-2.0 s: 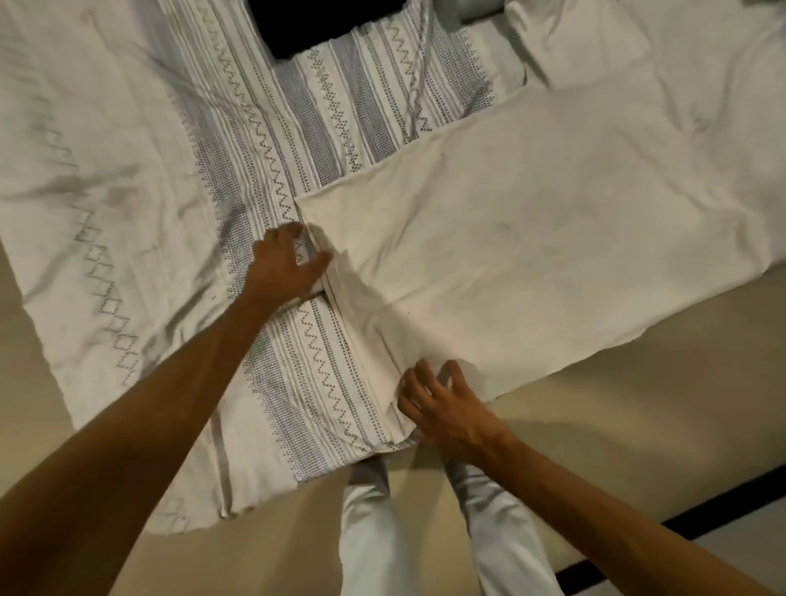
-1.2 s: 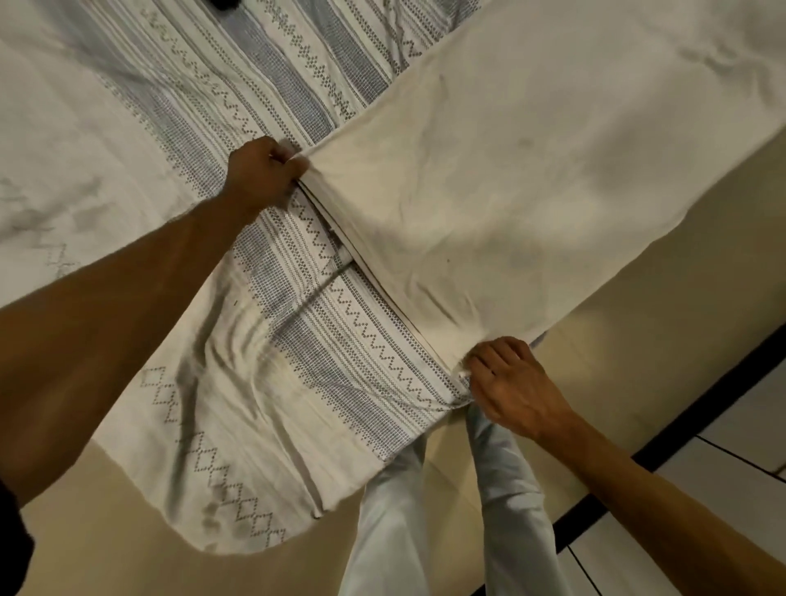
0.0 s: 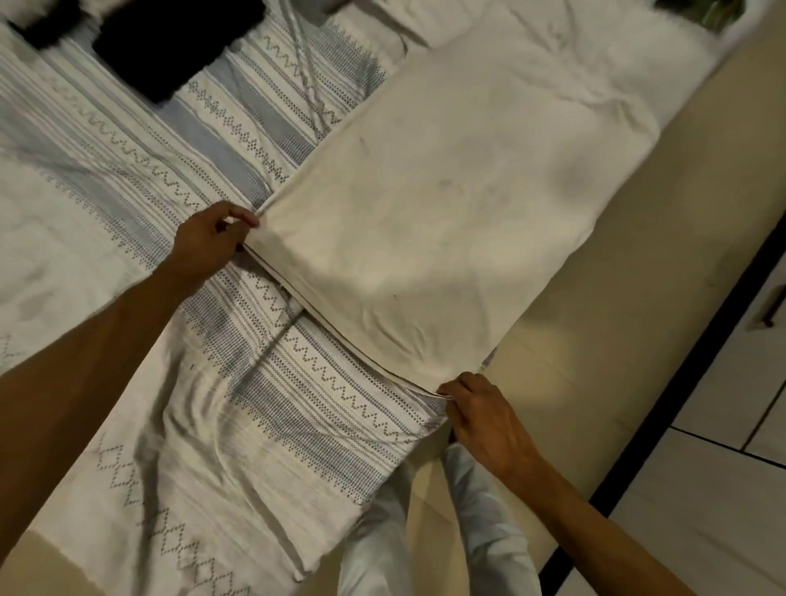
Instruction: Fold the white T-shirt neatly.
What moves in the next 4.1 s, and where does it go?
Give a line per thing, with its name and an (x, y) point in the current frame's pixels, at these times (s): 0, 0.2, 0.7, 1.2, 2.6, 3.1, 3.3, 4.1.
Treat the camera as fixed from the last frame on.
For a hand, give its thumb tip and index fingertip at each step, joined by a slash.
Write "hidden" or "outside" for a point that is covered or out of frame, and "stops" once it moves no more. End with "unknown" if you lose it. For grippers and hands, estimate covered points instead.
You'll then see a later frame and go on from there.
white T-shirt: (461, 197) (464, 170) (492, 151) (495, 148) (521, 116) (511, 110) stops
left hand: (245, 229)/(253, 225) (244, 203)/(266, 201) (312, 63)/(320, 41) outside (450, 21)/(420, 51) (404, 66)/(391, 80) (405, 66)/(392, 80) (390, 68)/(367, 61)
right hand: (454, 403)/(440, 389) (477, 356)/(473, 358) (620, 217)/(613, 214) (687, 131)/(672, 145) (609, 202)/(608, 208) (576, 242)/(565, 251) (574, 254)/(561, 270) (612, 267)/(621, 253)

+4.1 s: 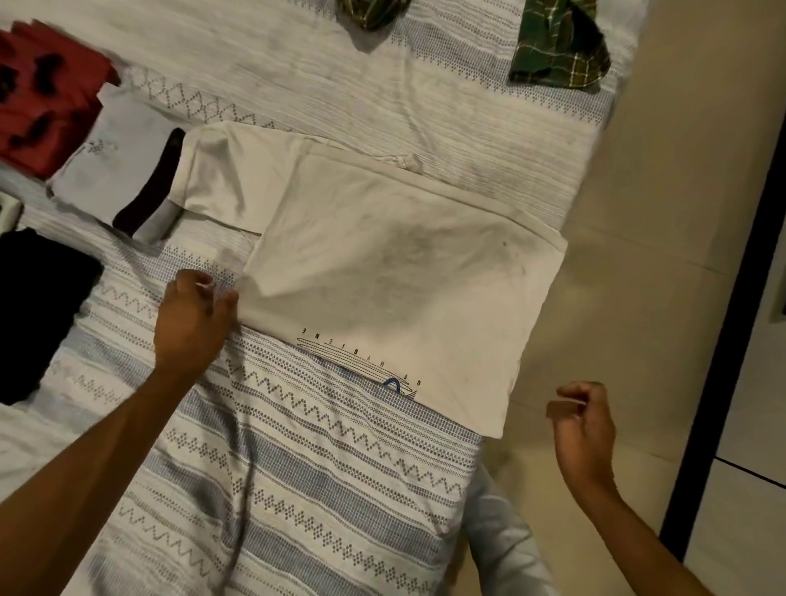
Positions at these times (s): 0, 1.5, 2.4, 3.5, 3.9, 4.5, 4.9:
white T-shirt: (383, 276) (383, 276) (358, 243) (401, 271) stops
left hand: (233, 289)/(210, 284) (304, 270)/(267, 252) (206, 174)/(200, 183) (326, 250)/(324, 246) (332, 226)/(305, 203) (277, 257)/(225, 269) (473, 376)/(433, 414)
right hand: (553, 410)/(557, 394) (329, 230)/(314, 201) (241, 113)/(214, 102) (361, 153)/(356, 147) (351, 168)/(304, 157) (400, 182)/(370, 151) (549, 252)/(539, 199)

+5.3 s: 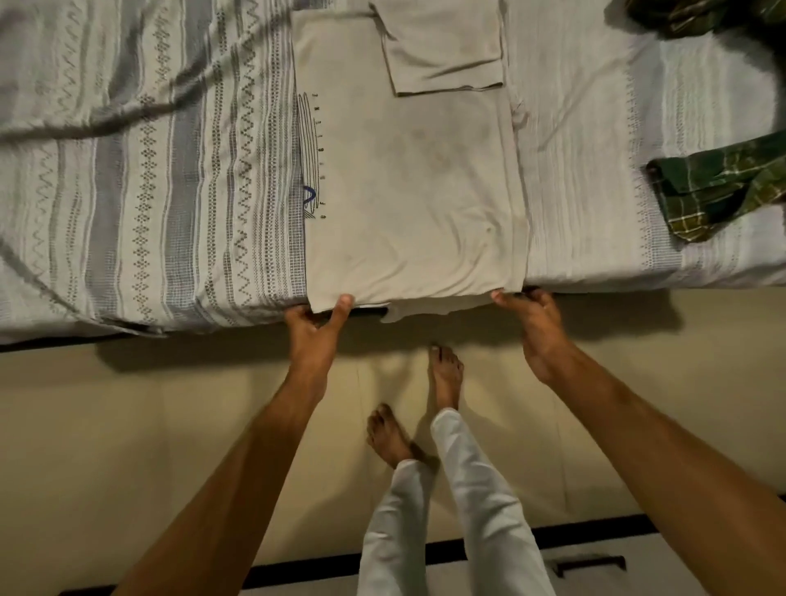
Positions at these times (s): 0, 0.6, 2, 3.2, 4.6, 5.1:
white T-shirt: (411, 154) (410, 161) (414, 180) (407, 155) (409, 152) (409, 147)
left hand: (354, 301)/(322, 300) (393, 318)/(381, 312) (415, 355)/(425, 376) (425, 284)/(427, 266) (374, 298)/(390, 243) (394, 277)/(391, 250)
right hand: (487, 297)/(511, 285) (480, 351)/(479, 329) (501, 365)/(492, 365) (476, 262)/(466, 209) (486, 298)/(459, 237) (446, 316)/(439, 252)

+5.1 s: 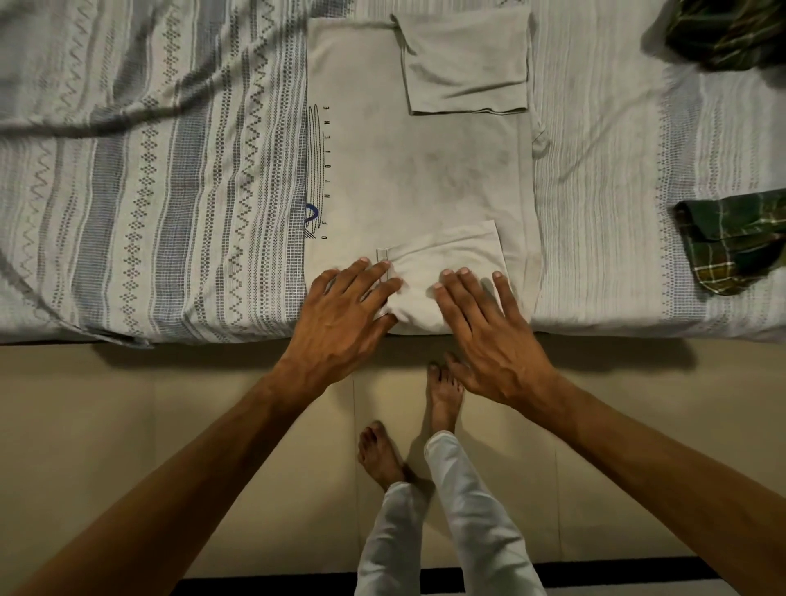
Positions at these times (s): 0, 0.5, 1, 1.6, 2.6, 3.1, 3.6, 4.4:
left hand: (393, 310)/(393, 278) (365, 327)/(387, 283) (319, 321)/(338, 299) (323, 298)/(334, 288) (321, 338)/(330, 321) (318, 325)/(326, 307) (319, 291)/(323, 276) (308, 254)/(312, 249)
right hand: (446, 352)/(443, 284) (470, 324)/(448, 278) (482, 332)/(475, 300) (414, 329)/(405, 286) (400, 249)/(417, 237) (380, 309)/(390, 285) (395, 328)/(382, 290) (512, 301)/(504, 270)

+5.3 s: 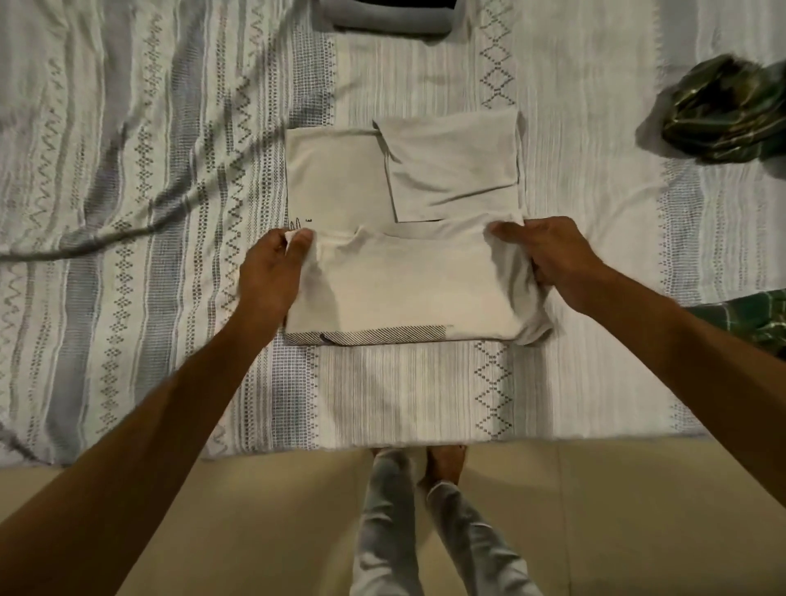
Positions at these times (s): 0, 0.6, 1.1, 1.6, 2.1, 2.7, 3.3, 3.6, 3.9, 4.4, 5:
white T-shirt: (409, 234) (405, 224) (409, 232) (408, 226) (412, 280) (416, 285) (418, 288) (418, 288) (468, 281) (474, 283) (481, 285)
left hand: (305, 226)/(306, 249) (279, 183)/(274, 191) (348, 147)/(324, 135) (308, 156)/(315, 126) (306, 305)/(309, 300) (298, 326)/(303, 319) (318, 269)/(296, 286) (332, 266)/(318, 252) (428, 273)/(413, 260) (527, 288)/(508, 281) (473, 297)/(456, 238)
right hand: (491, 230)/(497, 246) (532, 157)/(541, 168) (465, 151)/(473, 120) (505, 145)/(490, 119) (502, 297)/(512, 282) (525, 319)/(505, 313) (373, 312)/(379, 258) (384, 317)/(383, 272) (514, 268)/(488, 277) (559, 267)/(523, 287) (520, 285)/(524, 283)

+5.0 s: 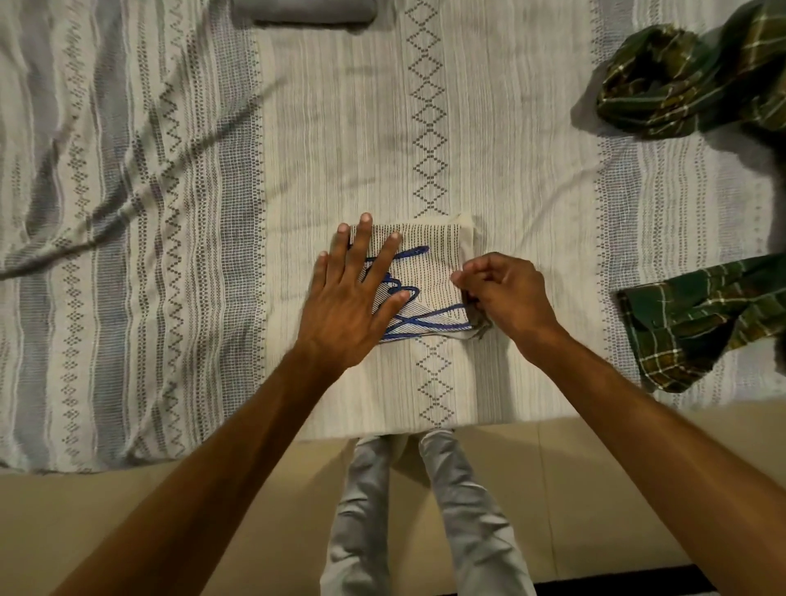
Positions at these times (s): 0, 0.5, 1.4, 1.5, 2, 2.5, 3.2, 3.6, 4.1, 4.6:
white T-shirt: (418, 279) (408, 280) (394, 215) (403, 240) (433, 341) (413, 326) (242, 30) outside outside outside
left hand: (405, 292)/(387, 235) (407, 302)/(377, 233) (414, 266)/(411, 199) (424, 302)/(433, 247) (428, 399)/(423, 357) (397, 320)/(404, 311) (240, 47)/(216, 20) outside outside outside
right hand: (454, 277)/(460, 274) (413, 280)/(420, 232) (486, 189)/(422, 228) (488, 179)/(427, 230) (458, 341)/(460, 315) (445, 324)/(430, 295) (288, 15)/(289, 1) outside outside (420, 43)/(414, 39)

